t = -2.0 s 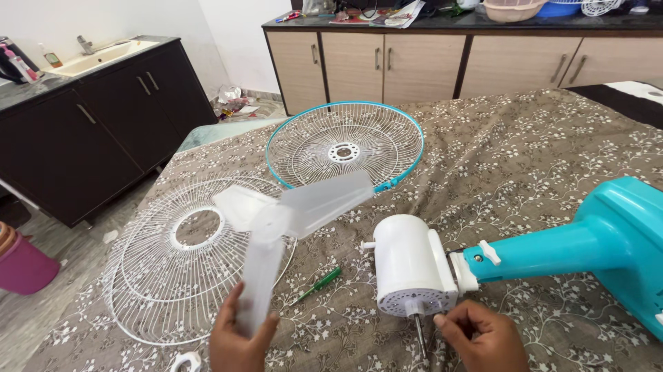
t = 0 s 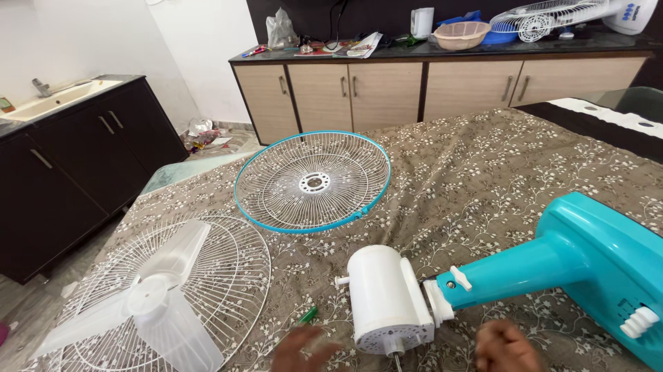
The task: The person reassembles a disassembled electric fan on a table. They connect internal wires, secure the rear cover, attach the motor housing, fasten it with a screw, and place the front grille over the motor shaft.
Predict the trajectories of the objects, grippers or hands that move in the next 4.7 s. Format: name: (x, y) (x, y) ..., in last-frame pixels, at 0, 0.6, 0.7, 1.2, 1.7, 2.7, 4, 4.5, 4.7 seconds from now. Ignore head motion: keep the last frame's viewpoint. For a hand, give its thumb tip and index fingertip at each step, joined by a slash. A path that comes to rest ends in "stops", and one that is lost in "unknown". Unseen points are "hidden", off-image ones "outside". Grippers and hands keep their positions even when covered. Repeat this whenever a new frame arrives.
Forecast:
left hand: (341, 351)/(329, 338) (408, 360)/(400, 358) (407, 359)/(398, 357) (378, 281)/(380, 276) (377, 275)/(351, 245) (412, 336)/(349, 262) (295, 238)/(295, 242) (299, 229)/(303, 235) (295, 229)/(300, 234)
right hand: (487, 330)/(481, 328) (548, 276)/(534, 254) (547, 277)/(536, 256) (541, 252)/(532, 258) (533, 251)/(524, 262) (533, 257)/(526, 263) (443, 284)/(454, 262) stops

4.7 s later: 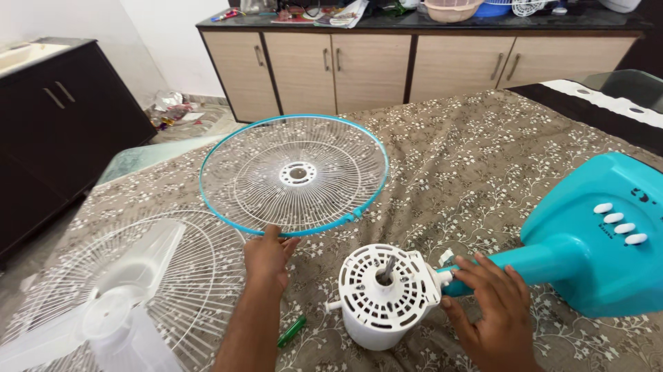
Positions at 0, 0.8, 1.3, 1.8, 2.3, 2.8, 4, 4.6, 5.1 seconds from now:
wire fan grille with turquoise rim: (297, 174) (375, 226) (418, 303) (403, 310) (403, 312) (408, 325) (400, 320) (401, 323) (397, 314)
left hand: (276, 228)/(281, 233) (238, 340)/(262, 330) outside outside outside/(268, 371) outside/(258, 367) outside outside outside
right hand: (445, 299)/(459, 271) outside/(568, 243) outside/(596, 285) (624, 348)/(552, 292) (606, 349)/(552, 301) (639, 347)/(560, 302) (628, 302)/(567, 275) (642, 302)/(564, 272) (620, 288)/(559, 266)

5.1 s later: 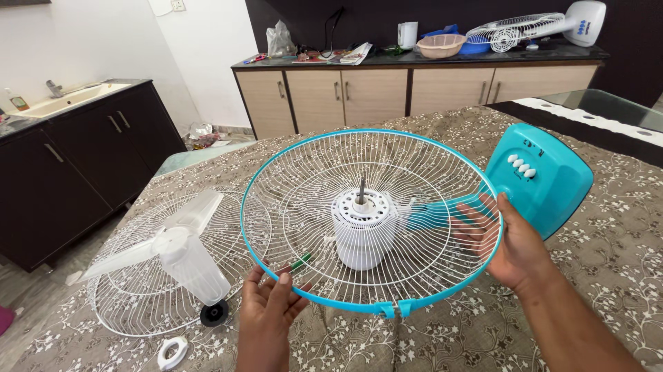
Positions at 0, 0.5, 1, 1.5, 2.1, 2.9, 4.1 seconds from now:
left hand: (283, 270)/(265, 268) (267, 264)/(256, 249) (267, 267)/(253, 250) (272, 269)/(256, 257) (278, 274)/(270, 270) (245, 252)/(257, 246) (273, 269)/(265, 258)
right hand: (500, 195)/(474, 194) (492, 200)/(478, 189) (493, 206)/(480, 192) (500, 210)/(478, 203) (514, 200)/(478, 198) (511, 223)/(474, 217) (506, 230)/(482, 212)

